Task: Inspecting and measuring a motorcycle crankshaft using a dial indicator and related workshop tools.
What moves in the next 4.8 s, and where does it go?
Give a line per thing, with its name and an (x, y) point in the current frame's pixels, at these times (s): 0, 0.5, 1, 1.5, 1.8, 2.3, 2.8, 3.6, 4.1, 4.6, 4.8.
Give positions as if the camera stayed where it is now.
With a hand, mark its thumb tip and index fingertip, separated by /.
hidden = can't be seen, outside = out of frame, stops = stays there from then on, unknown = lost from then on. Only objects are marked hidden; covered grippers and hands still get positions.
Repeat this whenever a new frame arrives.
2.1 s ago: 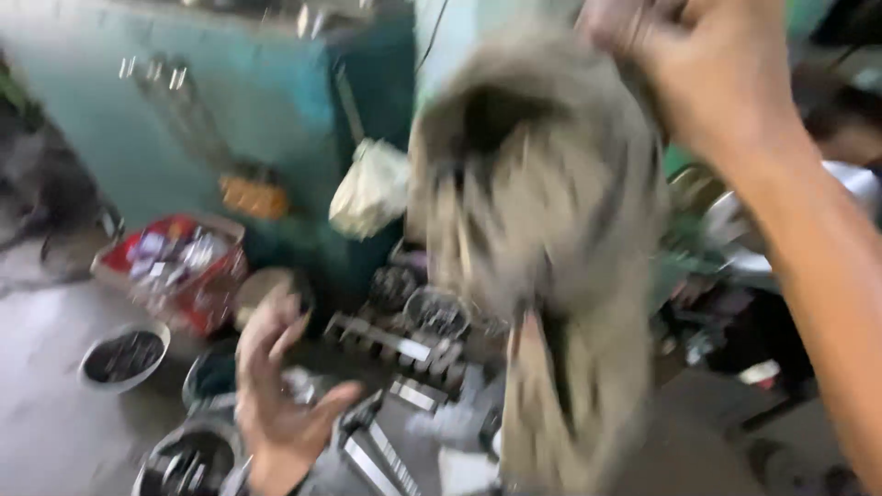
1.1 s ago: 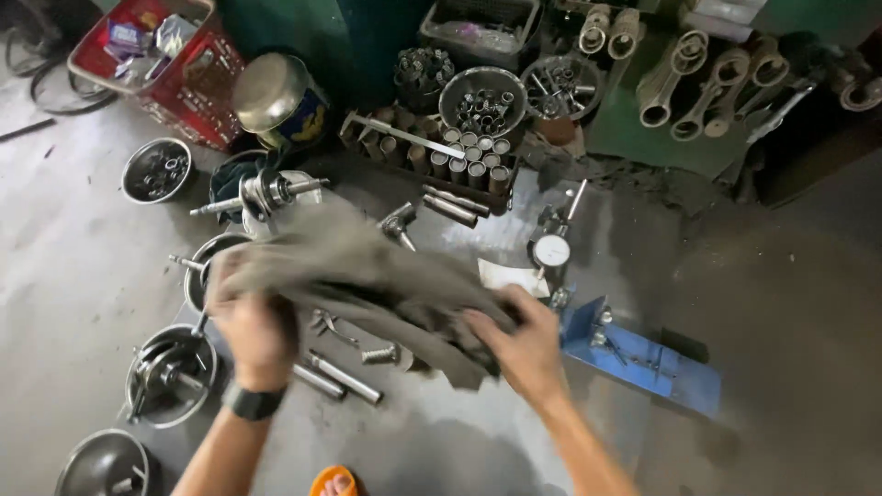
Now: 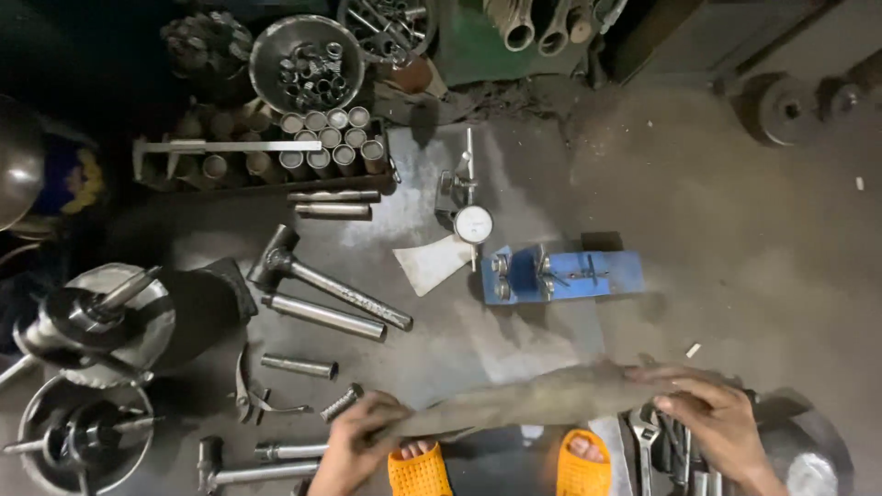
olive-grey cloth: (531, 400) (484, 438) (481, 436) (486, 439) (516, 428) (508, 403) (503, 426) (515, 442) stops
steel motorcycle crankshaft: (85, 320) (85, 320) (85, 320) (85, 320) (85, 320) (85, 320) (85, 320) (85, 320) (38, 345) (274, 320) (380, 308)
blue truing stand: (562, 276) (562, 276) (562, 276) (562, 276) (562, 276) (562, 276) (562, 276) (562, 276) (562, 276) (562, 276) (588, 268)
left hand: (402, 443)/(408, 418) (362, 432)/(352, 408) (398, 449)/(406, 436) (426, 438)/(431, 406) (429, 425)/(434, 401) (371, 460)/(376, 452) (468, 416)/(456, 389) (279, 384)/(267, 371) (67, 414)/(49, 394) unknown
right hand: (658, 401)/(645, 384) (603, 487)/(598, 467) (541, 453)/(534, 427) (546, 422)/(540, 396) (612, 406)/(608, 391) (663, 459)/(660, 447) (561, 381)/(565, 363) (550, 383)/(535, 371) (607, 239)/(601, 236) (585, 284)/(586, 263) (575, 269)/(564, 255)

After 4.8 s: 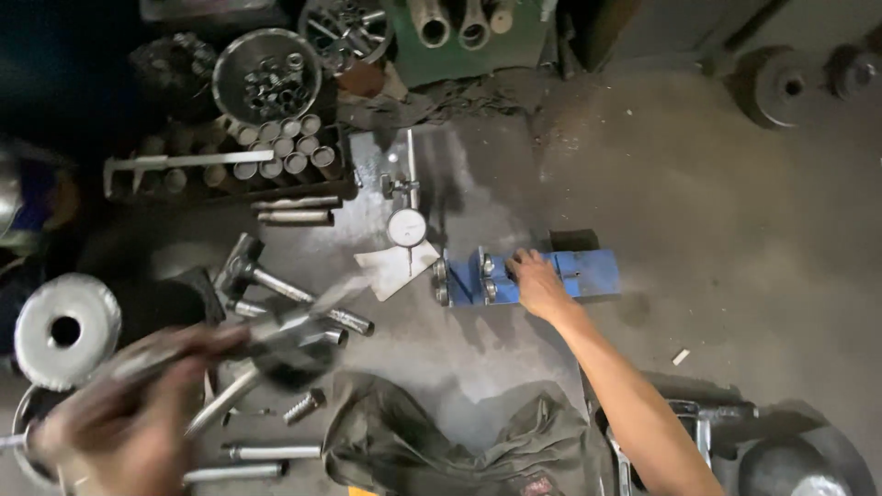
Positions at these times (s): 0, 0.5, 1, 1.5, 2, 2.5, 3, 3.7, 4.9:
steel motorcycle crankshaft: (269, 344) (485, 272) (484, 279) (484, 278) (487, 284) (488, 285) (484, 288) stops
blue truing stand: (526, 277) (559, 281) (565, 282) (563, 282) (567, 281) (567, 281) (565, 283) (564, 285) (541, 287)
left hand: (193, 353)/(197, 332) (478, 268)/(485, 254) (491, 270)/(493, 254) (485, 272)/(488, 256) (490, 277)/(495, 263) (492, 277)/(496, 262) (489, 276)/(492, 261) (467, 392)/(477, 370) (448, 302)/(442, 277)
right hand: (520, 278)/(509, 264) (524, 291)/(517, 274) (510, 311)/(509, 262) (522, 307)/(511, 265) (521, 307)/(511, 262) (519, 309)/(511, 263) (514, 308)/(508, 263) (508, 316)/(508, 266) (564, 297)/(546, 262)

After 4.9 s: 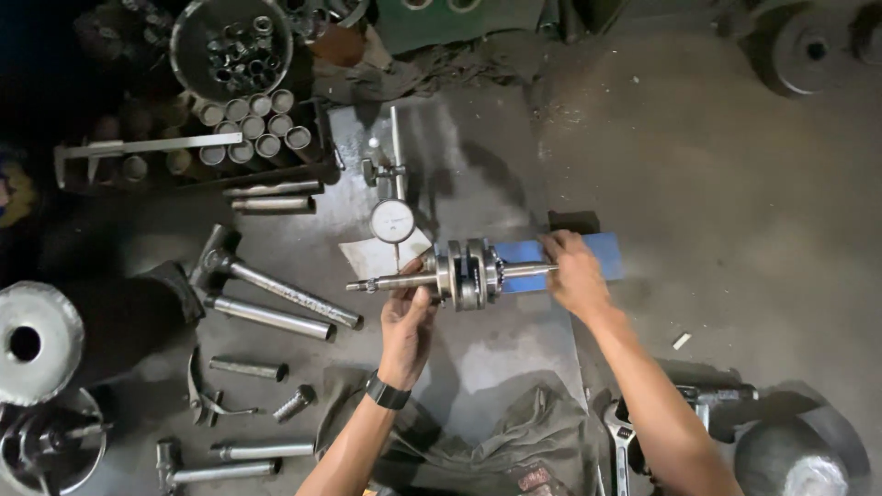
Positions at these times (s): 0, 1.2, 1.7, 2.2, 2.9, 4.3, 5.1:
left hand: (424, 291)/(419, 261) (442, 307)/(423, 269) (441, 307)/(423, 270) (443, 307)/(424, 269) (444, 307)/(425, 269) (444, 291)/(426, 265) (446, 291)/(426, 264)
right hand: (550, 277)/(532, 240) (541, 254)/(536, 286) (530, 275)/(530, 283) (526, 278)/(527, 281) (532, 266)/(541, 296) (534, 283)/(533, 281) (533, 290)/(536, 270)

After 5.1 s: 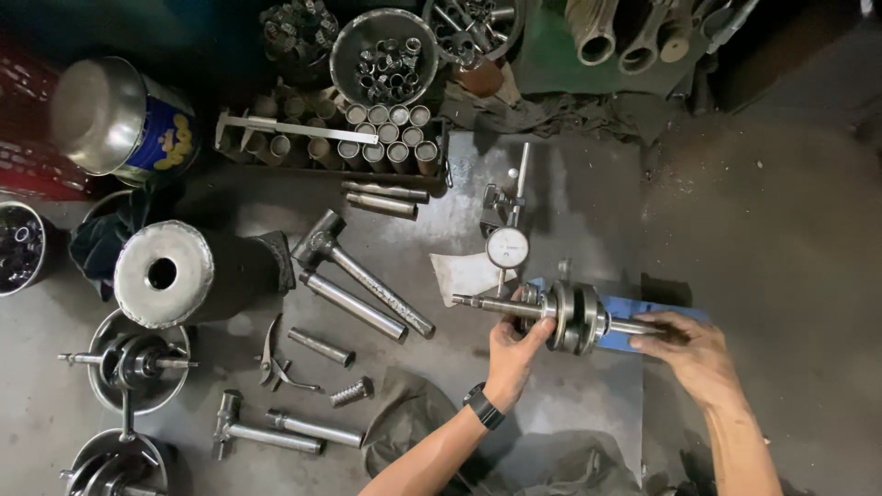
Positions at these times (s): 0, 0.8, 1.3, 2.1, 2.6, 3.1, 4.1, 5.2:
steel motorcycle crankshaft: (573, 317) (573, 317) (572, 314) (565, 309) (554, 304) (563, 298) (580, 310) (570, 311)
blue truing stand: (620, 314) (620, 314) (620, 314) (625, 309) (621, 310) (622, 309) (633, 297) (618, 312)
dial indicator on magnetic base: (507, 230) (507, 230) (507, 230) (507, 230) (507, 230) (507, 230) (513, 218) (508, 205)
left hand: (549, 322)/(526, 289) (550, 325)/(527, 288) (542, 323)/(524, 288) (520, 321)/(519, 302) (533, 333)/(529, 321) (535, 321)/(533, 307) (488, 214)/(505, 179) (555, 323)/(552, 269)
right hand: (635, 343)/(639, 323) (647, 324)/(636, 334) (653, 321)/(639, 333) (641, 336)/(668, 293) (678, 345)/(691, 316) (688, 344)/(698, 291) (660, 335)/(669, 319) (653, 345)/(662, 295)

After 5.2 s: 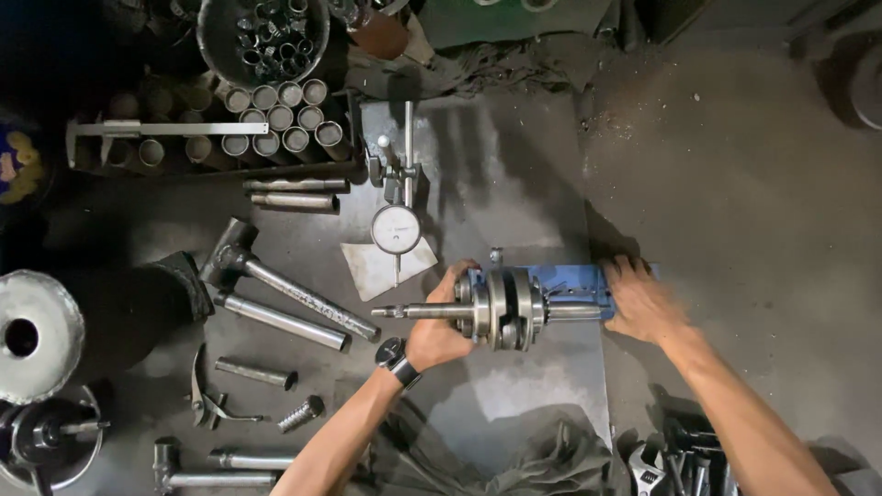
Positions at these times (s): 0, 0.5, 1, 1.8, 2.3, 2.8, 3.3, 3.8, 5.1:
steel motorcycle crankshaft: (502, 309) (479, 321) (477, 328) (462, 328) (464, 330) (462, 334) (466, 329) (462, 334) (456, 334)
left hand: (488, 324)/(476, 264) (465, 342)/(451, 275) (440, 354)/(433, 305) (418, 328)/(424, 305) (419, 329)/(426, 307) (417, 328)/(424, 310) (414, 326)/(424, 312) (410, 327)/(423, 312) (420, 331)/(427, 310)
right hand: (605, 315)/(607, 260) (600, 325)/(596, 269) (596, 285)/(579, 284) (556, 312)/(549, 302) (532, 312)/(529, 301) (562, 309)/(562, 289) (492, 327)/(489, 276) (487, 314)/(483, 276) (539, 321)/(546, 309)

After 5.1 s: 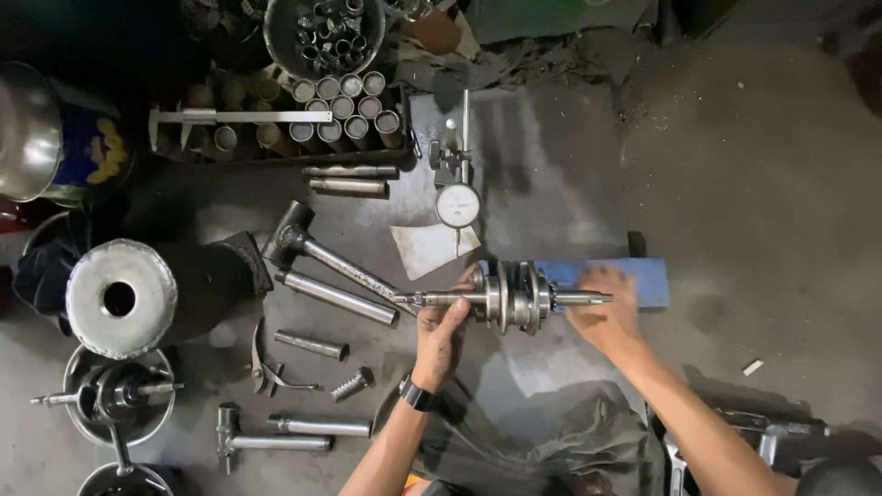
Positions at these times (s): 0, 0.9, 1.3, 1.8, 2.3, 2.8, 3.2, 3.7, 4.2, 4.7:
steel motorcycle crankshaft: (511, 296) (511, 296) (518, 292) (515, 280) (515, 280) (515, 280) (515, 280) (515, 280) (515, 280) (529, 284)
dial indicator on magnetic base: (456, 189) (456, 189) (456, 189) (456, 189) (456, 189) (456, 189) (467, 184) (434, 211) (424, 217) (423, 223)
left hand: (463, 304)/(469, 285) (464, 307)/(470, 287) (427, 279)/(419, 234) (397, 194)/(394, 179) (434, 270)/(439, 230) (454, 202)/(458, 200) (452, 198)/(446, 142) (422, 213)/(426, 161) (400, 213)/(408, 163) (405, 217)/(400, 209)
right hand: (569, 306)/(576, 295) (619, 297)/(621, 285) (615, 316)/(628, 317) (573, 357)/(572, 354) (565, 367)/(566, 361) (568, 363)/(569, 356) (566, 365)/(568, 357) (566, 362)/(567, 355) (571, 355)/(574, 351) (620, 284)/(609, 316)

